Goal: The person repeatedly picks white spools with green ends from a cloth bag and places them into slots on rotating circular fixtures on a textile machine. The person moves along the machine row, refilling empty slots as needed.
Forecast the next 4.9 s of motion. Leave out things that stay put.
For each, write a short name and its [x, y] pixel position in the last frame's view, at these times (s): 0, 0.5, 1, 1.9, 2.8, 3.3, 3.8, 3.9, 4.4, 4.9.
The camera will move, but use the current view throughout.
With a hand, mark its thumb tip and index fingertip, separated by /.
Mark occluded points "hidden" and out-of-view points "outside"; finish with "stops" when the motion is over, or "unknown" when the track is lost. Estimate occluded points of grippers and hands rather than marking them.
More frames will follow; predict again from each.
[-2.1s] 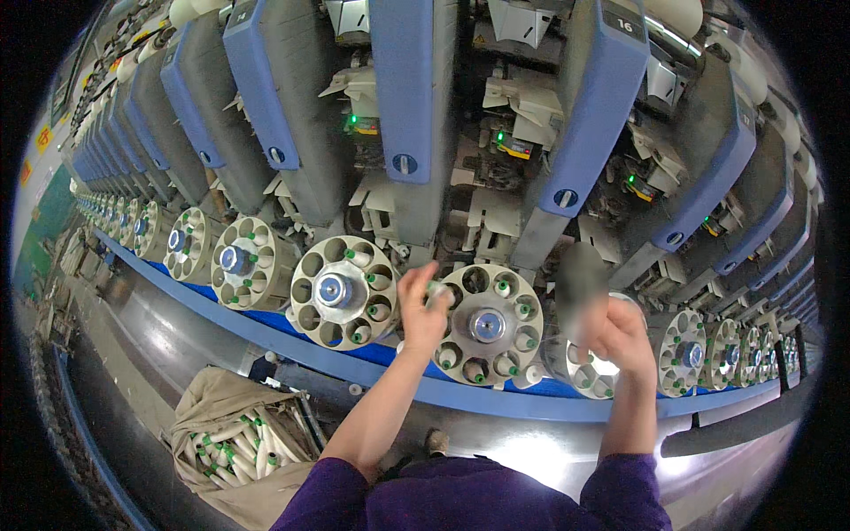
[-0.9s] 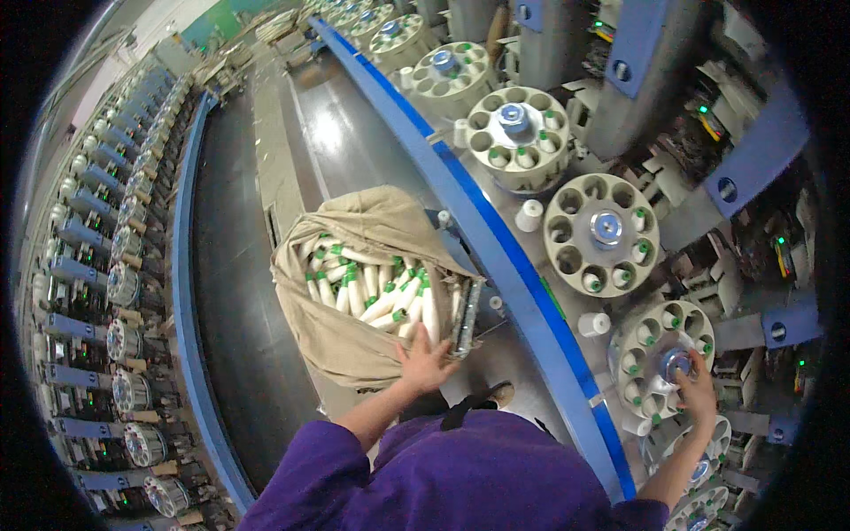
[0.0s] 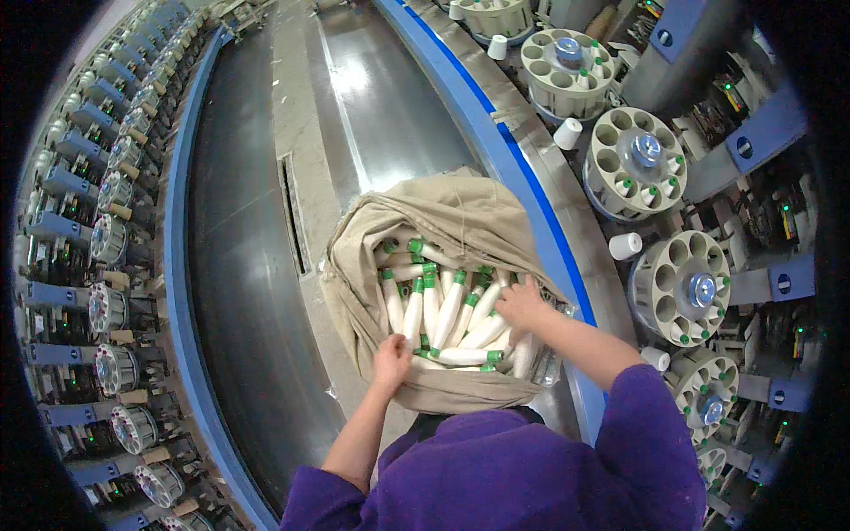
bunch of white green-tipped spools: hidden hidden [445, 340] [582, 329] [718, 226] [679, 201] [669, 177] [671, 181] [672, 186] [689, 211]
left hand: [412, 349]/[405, 338] [427, 344]/[436, 334] [422, 333]/[435, 318] [611, 287]/[624, 286] [726, 175]/[720, 158] [680, 145]/[676, 134] [657, 130]/[653, 112] [658, 134]/[653, 117] [658, 139]/[649, 122] [681, 158]/[672, 148]
right hand: [517, 341]/[502, 306] [507, 326]/[500, 307] [483, 369]/[481, 353] [600, 339]/[573, 338] [746, 327]/[738, 337] [742, 348]/[736, 349] [715, 380]/[709, 375] [721, 368]/[714, 359] [711, 370]/[710, 370] [702, 328]/[699, 321]

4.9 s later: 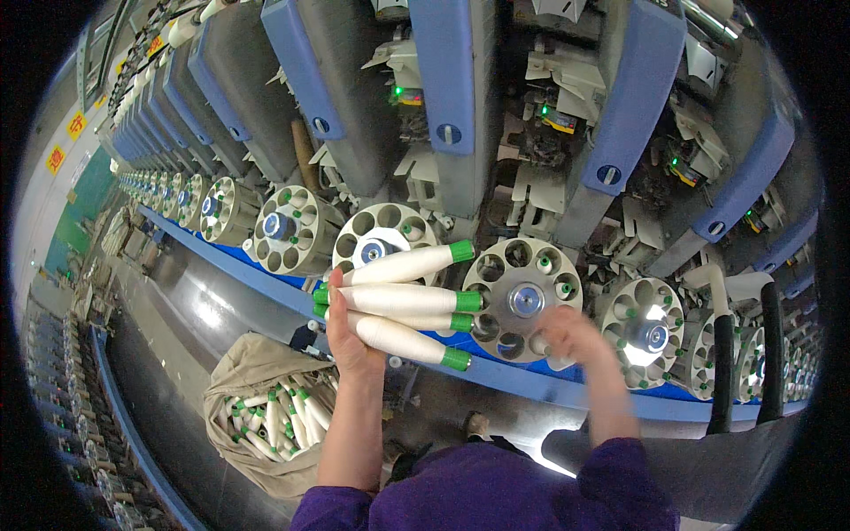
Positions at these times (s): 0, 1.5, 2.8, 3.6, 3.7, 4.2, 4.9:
left hand: [334, 292]/[344, 269] [486, 241]/[489, 280] [324, 467]/[322, 457] [311, 462]/[288, 461] [312, 461]/[287, 460] [292, 444]/[291, 438] [272, 463]/[269, 446]
right hand: [550, 324]/[543, 320] [522, 302]/[519, 308] [336, 414]/[342, 409] [340, 409]/[341, 401] [333, 405]/[333, 396] [342, 456]/[341, 451] [271, 433]/[271, 418]

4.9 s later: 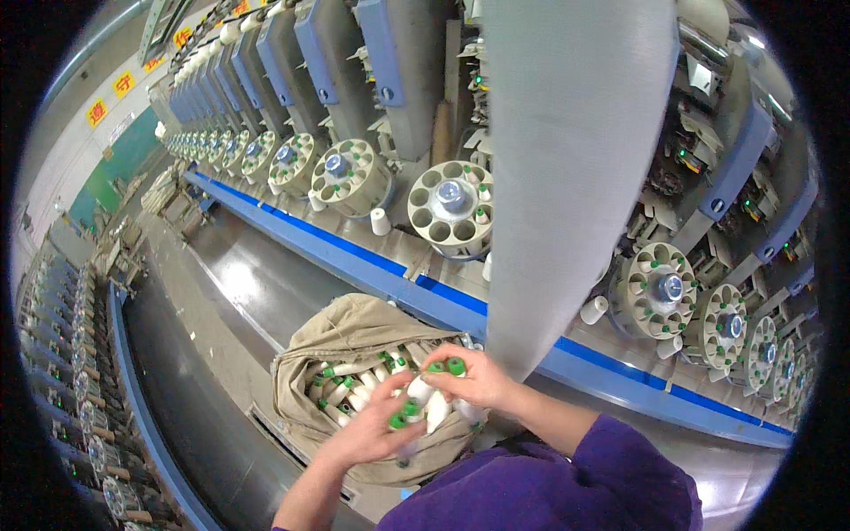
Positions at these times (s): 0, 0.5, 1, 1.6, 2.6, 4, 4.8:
bunch of white green-tipped spools: [418, 405] [481, 412] [532, 338] [553, 290] [585, 218] [567, 250] [586, 268]
left hand: [418, 424]/[412, 403] [465, 382]/[476, 365] [489, 331]/[466, 298] [517, 264]/[505, 249] [551, 188]/[538, 175] [569, 238]/[557, 224] [590, 269]/[580, 253]
right hand: [432, 382]/[428, 366] [505, 420]/[489, 424] [648, 284]/[638, 283] [615, 278]/[604, 275] [690, 282]/[688, 279] [613, 259]/[611, 261] [620, 270]/[612, 275]

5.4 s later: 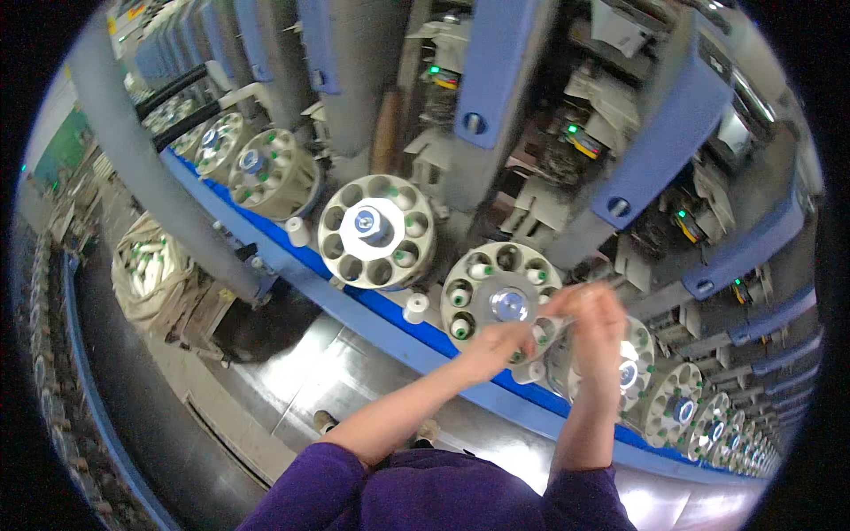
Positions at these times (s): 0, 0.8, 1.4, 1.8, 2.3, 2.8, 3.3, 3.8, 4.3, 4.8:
beige cloth bag of spools: [153, 272] [126, 251] [127, 246] [114, 233] [136, 251] [154, 273] stops
bunch of white green-tipped spools: hidden hidden hidden hidden hidden hidden hidden [114, 279] [62, 349] [160, 327]
left hand: [520, 327]/[524, 329] [174, 284]/[157, 267] [145, 294]/[145, 293] [116, 281]/[118, 283] [149, 285]/[152, 287] [139, 305]/[142, 308] [128, 312]/[130, 302] [105, 261]/[110, 265] [43, 345]/[49, 343] [145, 314]/[155, 319]
right hand: [573, 301]/[561, 310] [528, 288]/[537, 296] [176, 258]/[181, 253] [151, 213]/[157, 201] [175, 244]/[183, 248] [164, 252]/[176, 246] [162, 279]/[164, 268] [124, 277]/[131, 274] [159, 303]/[162, 291] [148, 295]/[166, 293]

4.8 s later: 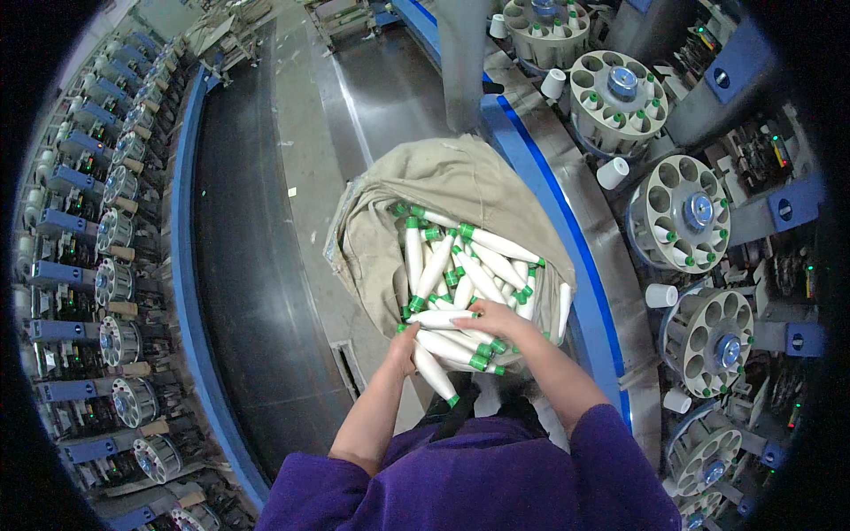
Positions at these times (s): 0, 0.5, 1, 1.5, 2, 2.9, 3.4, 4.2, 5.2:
bunch of white green-tipped spools: [445, 356] [468, 362] [610, 415] [655, 465] [671, 471] [678, 447] [711, 458] [711, 483] [717, 483]
white green-tipped spool: hidden [530, 285] [666, 409] [719, 485] hidden hidden hidden hidden hidden
left hand: [419, 322]/[429, 327] [457, 315]/[472, 326] [617, 376]/[625, 364] [677, 438]/[677, 425] [689, 448]/[692, 431] [697, 422]/[698, 402] [737, 427]/[737, 409] [732, 459]/[735, 440] [736, 464]/[740, 443]
right hand: [459, 329]/[472, 310] [542, 333]/[532, 314] [664, 451]/[651, 423] [730, 488]/[734, 475] [727, 478]/[721, 477] [722, 484]/[722, 480] [702, 484]/[703, 463] [686, 496]/[688, 485] outside

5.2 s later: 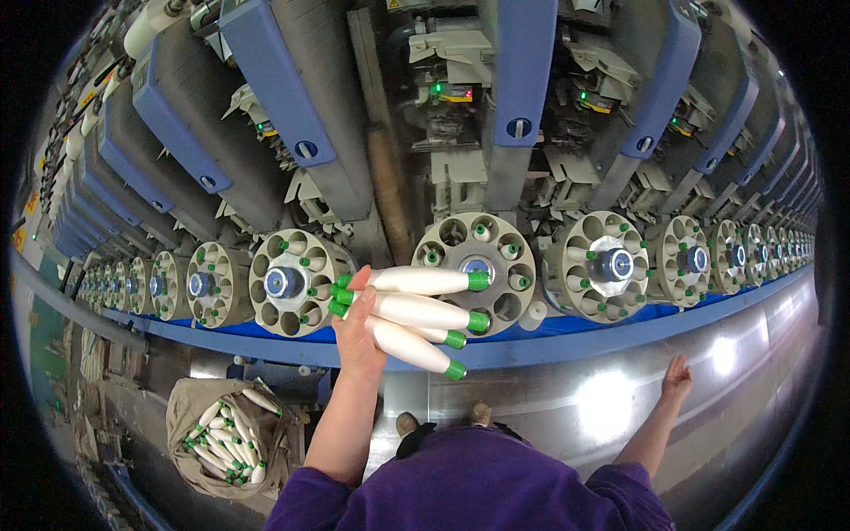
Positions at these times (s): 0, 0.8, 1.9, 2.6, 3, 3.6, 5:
bunch of white green-tipped spools: [414, 313] [475, 299] [458, 317] hidden hidden hidden hidden
bunch of white green-tipped spools: hidden hidden hidden hidden hidden [249, 444] [227, 424]
left hand: [365, 290]/[366, 270] [487, 305]/[492, 281] [424, 319]/[416, 297] [431, 384]/[417, 367] [261, 473]/[260, 474] [239, 433]/[239, 437] [201, 398]/[210, 392]
right hand: [685, 359]/[683, 354] [579, 357]/[573, 375] [486, 259]/[492, 255] [480, 257]/[484, 249] [326, 374]/[322, 367] [264, 445]/[256, 440] [242, 422]/[254, 425]

